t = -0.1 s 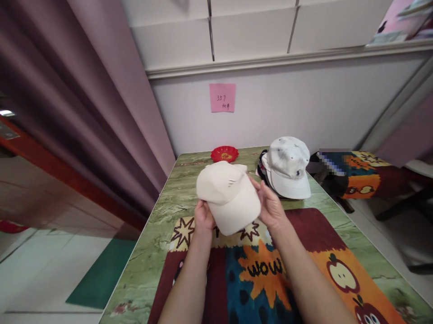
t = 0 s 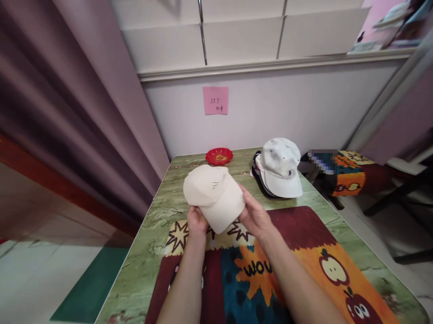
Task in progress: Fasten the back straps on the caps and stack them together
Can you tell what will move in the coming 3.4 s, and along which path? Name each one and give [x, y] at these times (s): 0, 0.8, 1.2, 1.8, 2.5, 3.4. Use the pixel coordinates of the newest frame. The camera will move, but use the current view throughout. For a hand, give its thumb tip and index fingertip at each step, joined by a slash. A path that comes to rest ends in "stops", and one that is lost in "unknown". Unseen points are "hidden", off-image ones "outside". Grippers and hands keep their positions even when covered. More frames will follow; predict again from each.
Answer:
beige baseball cap: [213, 196] [314, 81] [281, 161] [282, 161] [276, 161] [276, 164]
left hand: [198, 198]/[202, 190] [215, 200]/[220, 199] stops
right hand: [242, 193]/[237, 186] [326, 126]/[327, 118] [294, 170]/[293, 171] [297, 176]/[307, 175] [265, 157]/[280, 142] [264, 168]/[277, 148]

